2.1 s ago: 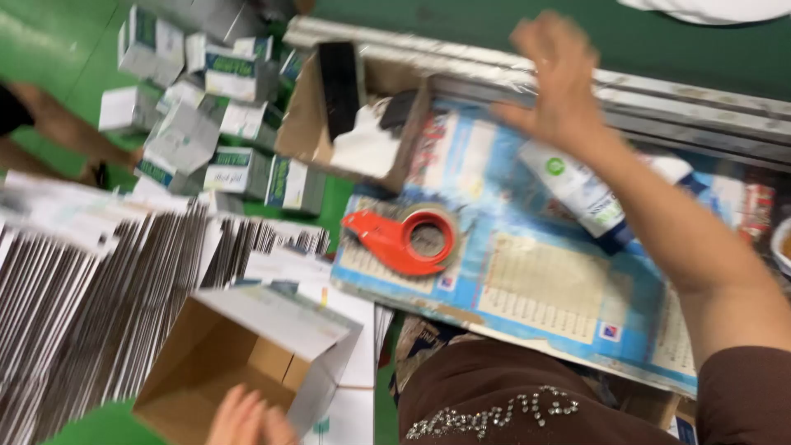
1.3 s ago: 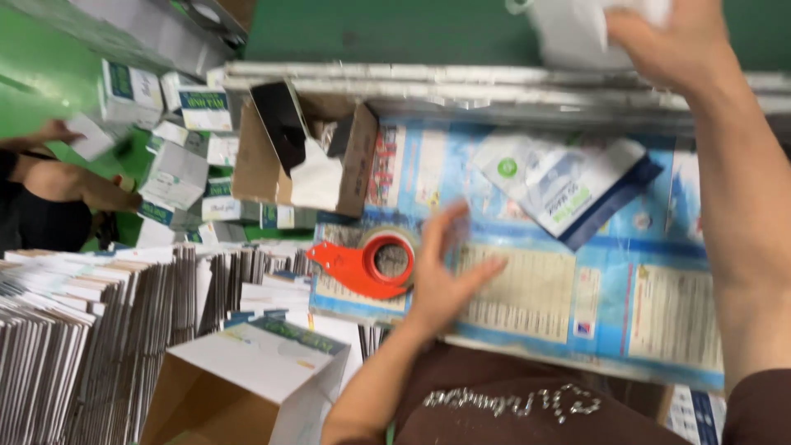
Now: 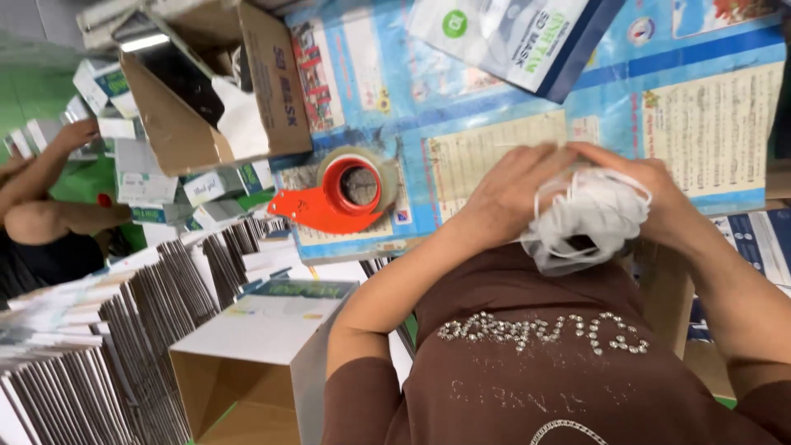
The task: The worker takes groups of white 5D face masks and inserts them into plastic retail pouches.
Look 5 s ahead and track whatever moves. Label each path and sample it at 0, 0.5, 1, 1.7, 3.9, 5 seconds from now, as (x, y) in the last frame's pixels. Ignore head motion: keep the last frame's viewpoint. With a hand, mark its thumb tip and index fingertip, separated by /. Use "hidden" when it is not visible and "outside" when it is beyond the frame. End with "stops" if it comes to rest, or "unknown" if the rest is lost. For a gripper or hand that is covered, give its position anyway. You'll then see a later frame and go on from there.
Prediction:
stack of white face masks: (590, 216) (713, 87) (639, 59) (624, 155) hidden hidden
stack of white face masks: hidden hidden hidden outside hidden (541, 161)
white and blue mask pouch: (517, 35) (514, 18) (520, 24) (539, 130) (347, 64) (347, 64)
left hand: (560, 188)/(577, 157) (592, 41)/(594, 38) (551, 69)/(554, 60) (588, 215)/(585, 181) (355, 18)/outside (493, 210)/(516, 149)
right hand: (594, 186)/(579, 139) (645, 109)/(653, 83) (594, 89)/(595, 63) (609, 175)/(612, 157) unknown

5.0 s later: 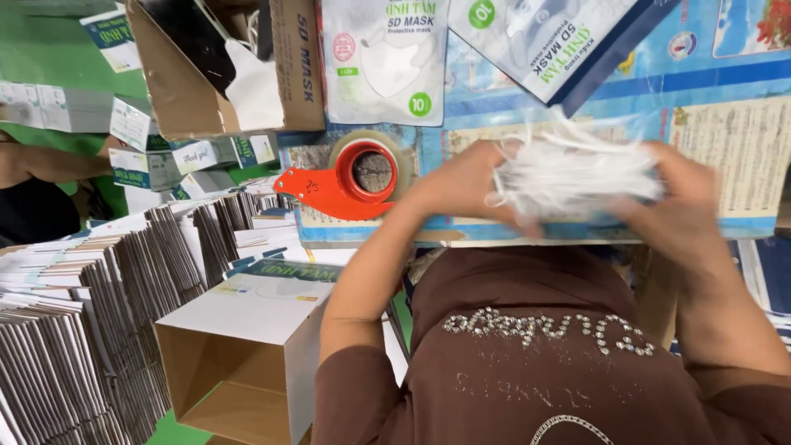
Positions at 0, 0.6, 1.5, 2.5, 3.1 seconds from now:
stack of white face masks: (578, 173) (602, 217) (748, 64) (616, 178) hidden
white and blue mask pouch: (554, 37) (554, 37) (575, 22) (585, 85) (594, 199)
left hand: (521, 217)/(550, 157) (564, 212)/(581, 183) (591, 83)/(599, 67) (619, 163)/(611, 128) (632, 187)/(650, 95)
right hand: (586, 200)/(602, 139) (586, 195)/(586, 142) (659, 93)/(669, 63) (617, 145)/(656, 105) (641, 191)/(626, 184)

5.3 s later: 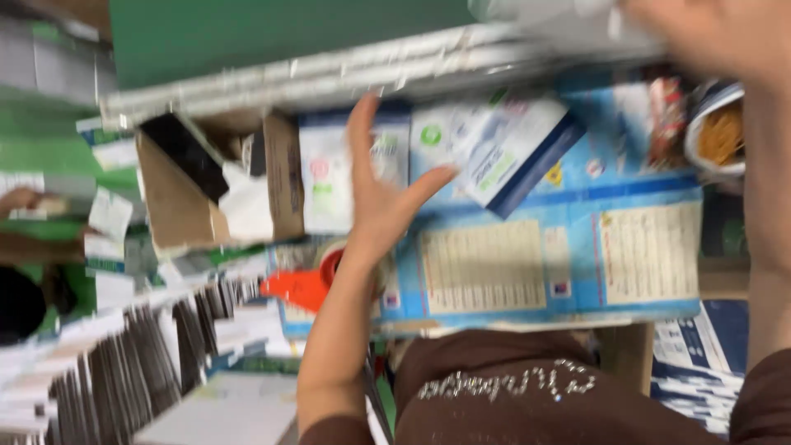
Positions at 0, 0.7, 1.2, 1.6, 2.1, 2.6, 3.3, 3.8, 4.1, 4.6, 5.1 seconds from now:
stack of white face masks: (562, 20) (527, 254) (535, 246) (562, 238) (544, 284) (573, 270) (633, 190) (645, 223) (604, 293) hidden hidden
white and blue mask pouch: (504, 148) (504, 148) (504, 148) (504, 148) (504, 148) (504, 148) (529, 125) (563, 178) (569, 220) (558, 285) (586, 299)
left hand: (446, 169)/(374, 98) (503, 310)/(515, 226) (519, 280)/(517, 255) (518, 293)/(510, 219) (525, 298)/(534, 258) (544, 254)/(556, 231) (540, 165)/(542, 158) (580, 229)/(577, 220) (593, 280)/(593, 256) (634, 330)/(638, 260) (604, 290)/(591, 285)
right hand: (637, 20)/(638, 6) (561, 270)/(567, 223) (552, 281)/(553, 230) (560, 267)/(571, 225) (557, 275)/(563, 241) (568, 268)/(566, 223) (597, 200)/(605, 165) (572, 240)/(585, 214) (574, 267)/(590, 232) (596, 297)/(591, 287) (591, 294)/(592, 281)

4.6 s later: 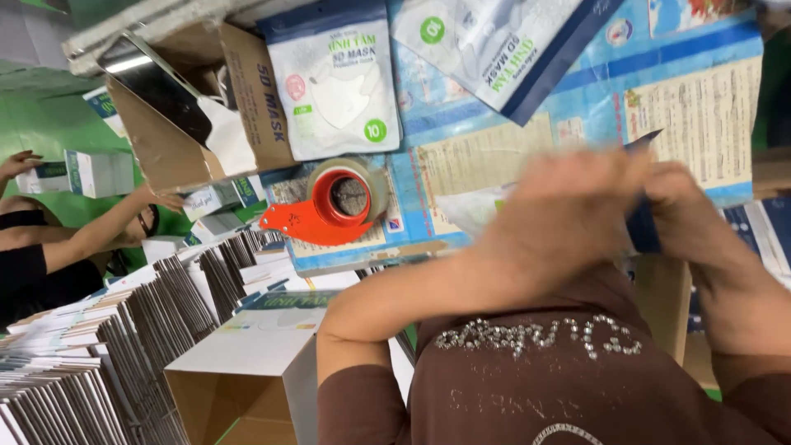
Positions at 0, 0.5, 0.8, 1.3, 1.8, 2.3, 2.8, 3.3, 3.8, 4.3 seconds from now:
stack of white face masks: hidden hidden hidden hidden hidden hidden hidden outside (540, 127) (534, 155)
white and blue mask pouch: (556, 204) (582, 214) (559, 207) (542, 221) (356, 80) (325, 72) stops
left hand: (639, 243)/(643, 159) (600, 200)/(586, 196) (568, 169)/(551, 166) (559, 207)/(549, 192) (346, 96)/(318, 74) (426, 115)/(397, 82) (478, 134)/(463, 114) (501, 148)/(444, 89) (508, 173)/(476, 101) (510, 191)/(509, 147)
right hand: (610, 219)/(605, 208) (599, 212)/(600, 198) (626, 216)/(629, 207) (600, 223)/(602, 207) (562, 192)/(554, 174) (526, 149)/(534, 94) unknown

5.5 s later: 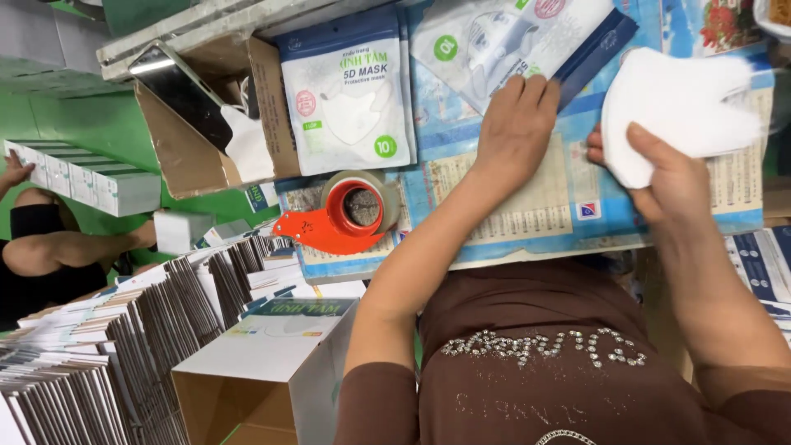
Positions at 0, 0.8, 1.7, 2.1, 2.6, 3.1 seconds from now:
stack of white face masks: (674, 111) (658, 121) hidden hidden hidden hidden
white and blue mask pouch: (519, 47) (553, 68) (624, 202) (595, 254) (596, 248) (577, 239)
left hand: (552, 115)/(565, 87) (569, 108)/(565, 93) (645, 268)/(657, 238) (626, 250)/(623, 216) (622, 236)/(609, 225) (592, 213)/(575, 206)
right hand: (633, 133)/(619, 119) (593, 142)/(600, 109) (631, 218)/(631, 204) (635, 250)/(624, 238) (632, 235)/(630, 220) (630, 248)/(632, 245)

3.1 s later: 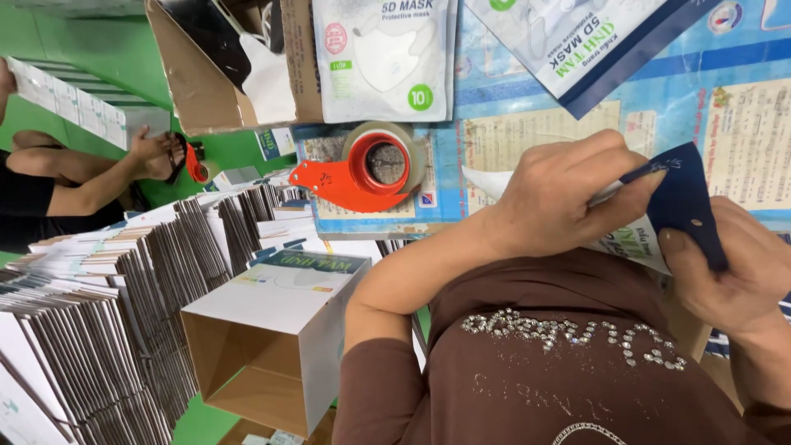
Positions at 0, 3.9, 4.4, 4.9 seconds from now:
white and blue mask pouch: (624, 216) (389, 52) stops
left hand: (657, 188)/(638, 178) (578, 72)/(555, 34) (577, 59)/(561, 27) (580, 57)/(560, 26)
right hand: (675, 233)/(677, 230) outside unknown

